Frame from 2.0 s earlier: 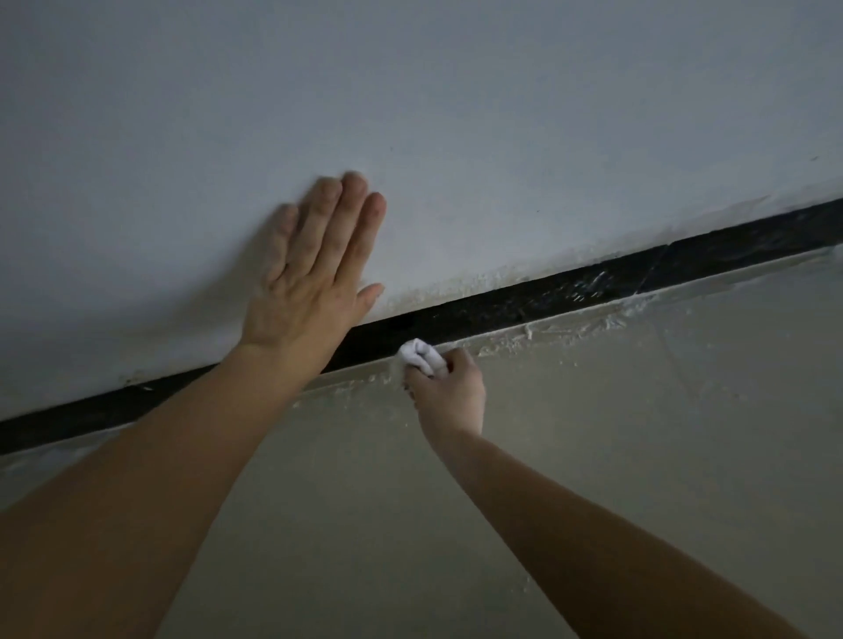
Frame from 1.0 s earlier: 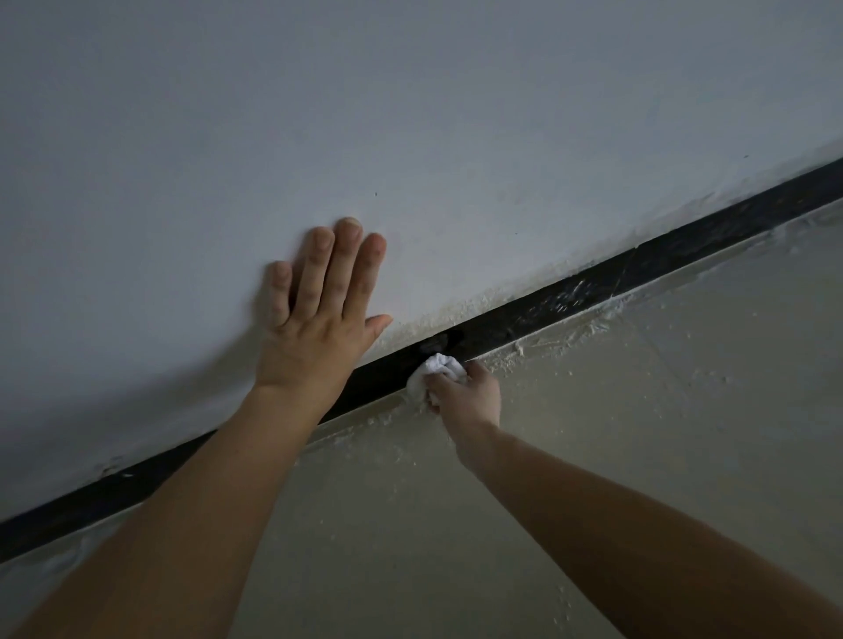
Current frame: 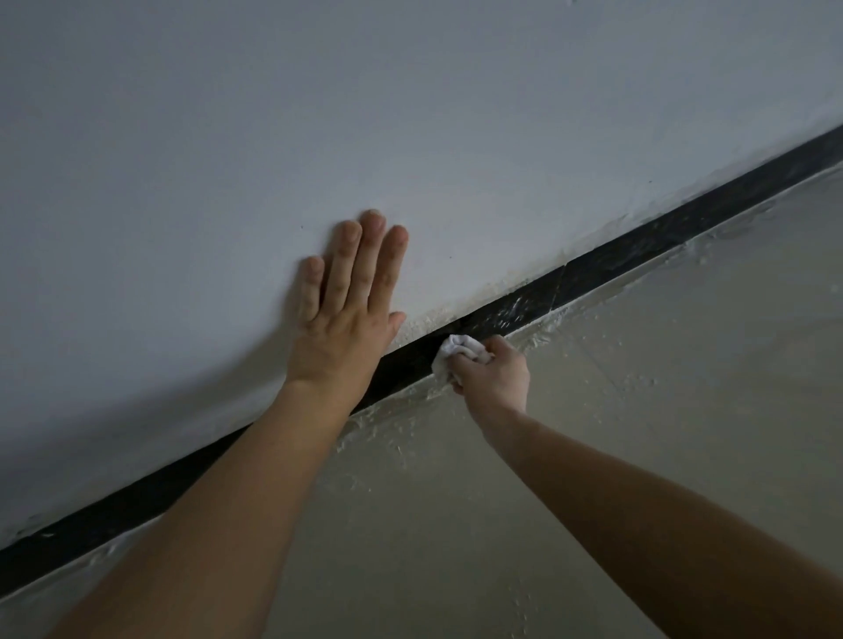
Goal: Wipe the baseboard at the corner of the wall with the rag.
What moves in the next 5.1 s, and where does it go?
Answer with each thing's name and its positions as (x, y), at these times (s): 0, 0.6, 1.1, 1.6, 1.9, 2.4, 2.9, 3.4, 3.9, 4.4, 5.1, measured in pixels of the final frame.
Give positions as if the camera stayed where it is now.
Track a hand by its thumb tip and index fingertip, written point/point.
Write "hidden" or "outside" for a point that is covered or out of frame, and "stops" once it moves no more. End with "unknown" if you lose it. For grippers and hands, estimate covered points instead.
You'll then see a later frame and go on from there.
crumpled white rag: (458, 353) (435, 357) (528, 311) (505, 332) (564, 315) (502, 322) (459, 349) (536, 324) (540, 309) (521, 315) (565, 318)
left hand: (401, 309)/(389, 238) (398, 305)/(384, 232) (399, 305)/(383, 234) (400, 308)/(384, 235) (400, 307)/(384, 234) (398, 306)/(382, 235) (399, 305)/(385, 234) (392, 303)/(386, 234) (394, 289)/(391, 224) (548, 226)/(586, 128) (554, 214)/(572, 122)
right hand: (454, 356)/(465, 362) (432, 363)/(451, 373) (521, 315)/(527, 322) (503, 332)/(504, 332) (558, 317)/(560, 321) (499, 323)/(509, 329) (458, 359)/(469, 361) (530, 328)/(537, 330) (535, 304)/(543, 314) (517, 310)/(539, 319) (562, 326)/(566, 330)

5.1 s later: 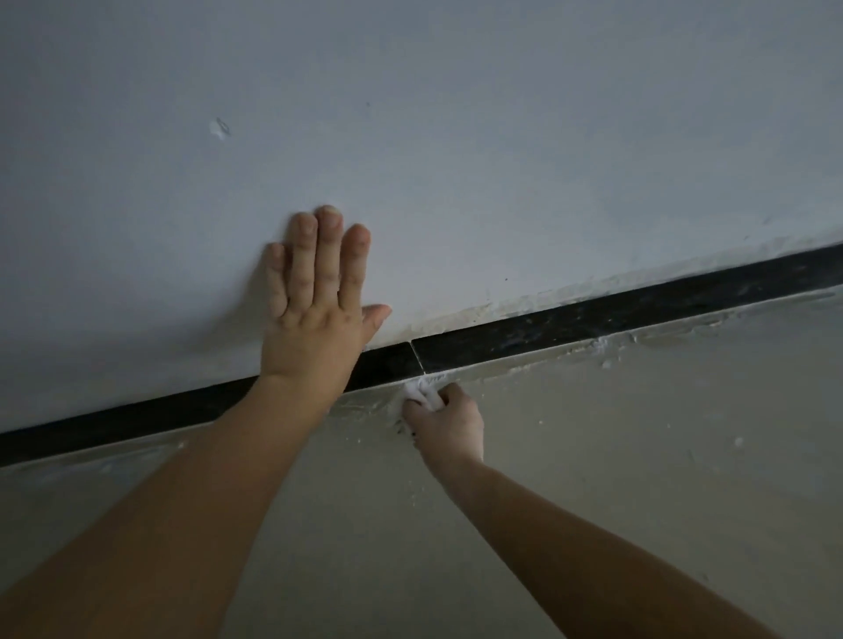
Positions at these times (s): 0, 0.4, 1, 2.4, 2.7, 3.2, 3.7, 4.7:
crumpled white rag: (420, 394) (435, 371) (435, 359) (509, 363) (516, 344) (488, 368) (564, 348) (682, 337)
left hand: (394, 296)/(348, 226) (419, 289)/(352, 226) (425, 288)/(353, 227) (424, 287)/(354, 229) (423, 288)/(355, 228) (425, 286)/(353, 226) (425, 285)/(354, 225) (529, 264)/(533, 190)
right hand: (410, 403)/(418, 406) (432, 373)/(439, 380) (436, 364)/(449, 378) (497, 365)/(502, 375) (517, 341)/(523, 346) (481, 373)/(488, 377) (560, 349)/(565, 351) (667, 337)/(669, 343)

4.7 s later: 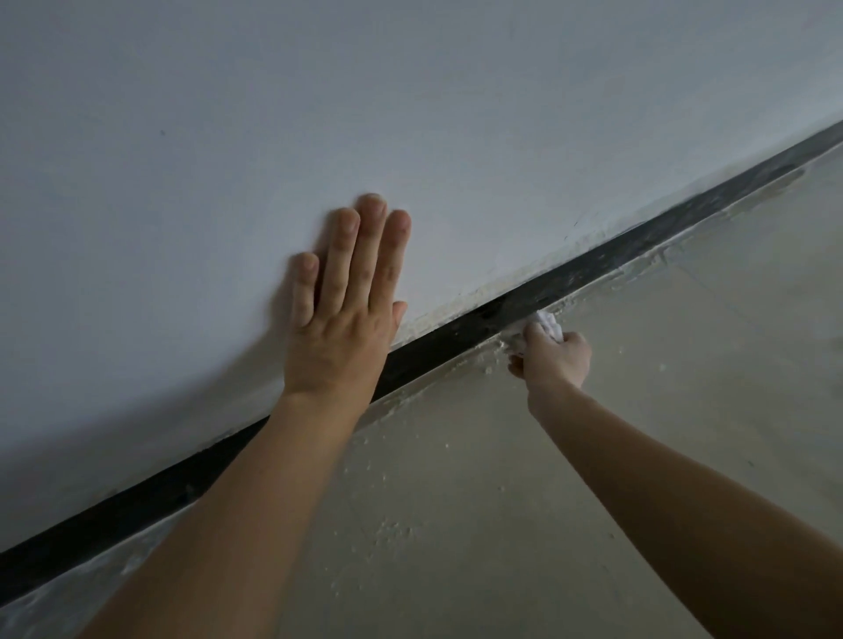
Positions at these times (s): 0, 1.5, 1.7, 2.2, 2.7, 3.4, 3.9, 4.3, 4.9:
crumpled white rag: (543, 328) (543, 308) (520, 352) (533, 307) (553, 316) (592, 284) (540, 308) (614, 270) (623, 262)
left hand: (402, 291)/(392, 218) (403, 289)/(400, 210) (463, 266)/(497, 181) (558, 204)/(603, 104) (560, 203)/(603, 107) (561, 204)/(601, 105) (562, 206)/(604, 108) (580, 196)/(608, 107) (578, 196)/(604, 108)
right hand: (532, 330)/(535, 336) (540, 304)/(546, 315) (515, 350)/(526, 354) (531, 310)/(539, 315) (546, 319)/(555, 321) (587, 290)/(590, 289) (538, 314)/(547, 311) (609, 279)/(612, 277) (613, 264)/(625, 262)

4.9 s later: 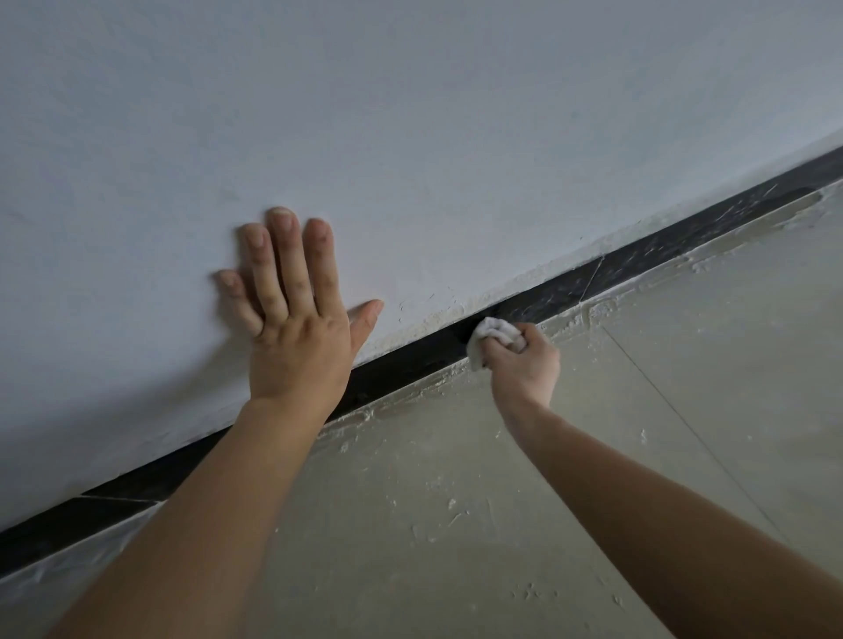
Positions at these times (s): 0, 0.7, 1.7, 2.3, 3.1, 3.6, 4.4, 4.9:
crumpled white rag: (493, 339) (453, 351) (534, 336) (532, 327) (562, 302) (539, 308) (567, 324) (621, 281)
left hand: (379, 288)/(304, 225) (374, 289)/(306, 223) (420, 292)/(374, 218) (495, 243)/(487, 154) (496, 239)/(490, 153) (496, 239)/(491, 155) (551, 218)/(581, 104) (608, 196)/(625, 92)
right hand: (486, 339)/(491, 340) (451, 351)/(457, 346) (524, 332)/(527, 342) (531, 330)/(534, 323) (559, 305)/(565, 300) (538, 310)/(548, 310) (564, 328)/(570, 327) (629, 283)/(629, 280)

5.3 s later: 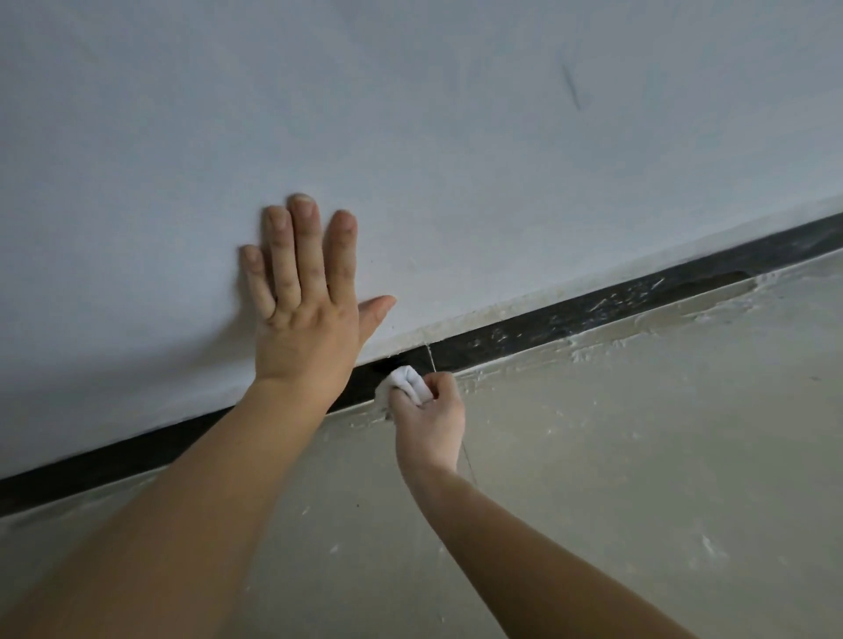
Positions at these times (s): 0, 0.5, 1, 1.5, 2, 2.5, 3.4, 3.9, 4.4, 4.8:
crumpled white rag: (402, 387) (485, 352) (446, 373) (562, 349) (502, 343) (470, 364) (531, 348) (648, 320) (574, 326) (666, 307)
left hand: (395, 282)/(332, 211) (410, 284)/(342, 218) (409, 283)/(339, 212) (411, 280)/(333, 211) (407, 282)/(333, 212) (399, 285)/(336, 213) (543, 252)/(548, 163) stops
right hand: (400, 392)/(408, 391) (483, 356)/(493, 350) (445, 382)/(450, 378) (557, 358)/(569, 350) (487, 347)/(505, 334) (466, 373)/(474, 364) (513, 360)/(524, 355) (633, 326)/(647, 324) (565, 324)/(575, 326) (656, 318)/(666, 313)

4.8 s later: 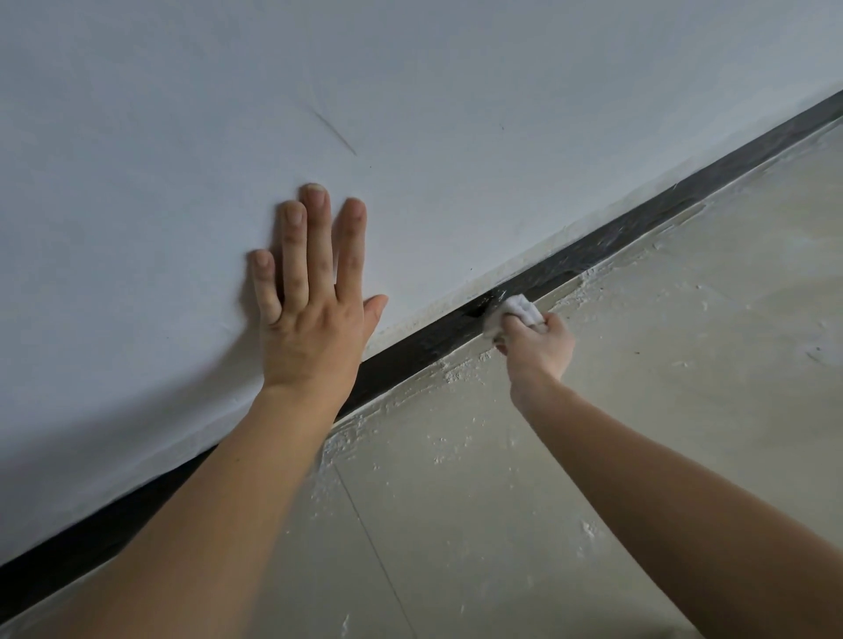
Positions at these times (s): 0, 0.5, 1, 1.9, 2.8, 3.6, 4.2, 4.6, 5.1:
crumpled white rag: (514, 315) (483, 333) (453, 350) (478, 320) (488, 326) (561, 292) (601, 248) (517, 321) (608, 260)
left hand: (380, 283)/(345, 203) (378, 282)/(342, 204) (379, 283)/(344, 204) (382, 281)/(347, 203) (525, 200)/(569, 103) (534, 204)/(566, 110) (543, 200)/(571, 107) (546, 198)/(570, 107) (550, 197)/(572, 105)
right hand: (509, 326)/(514, 320) (474, 341)/(484, 330) (447, 354)/(457, 354) (476, 322)/(489, 321) (483, 341)/(498, 332) (557, 295)/(563, 297) (595, 245)/(607, 246) (516, 324)/(528, 320) (602, 264)/(608, 267)

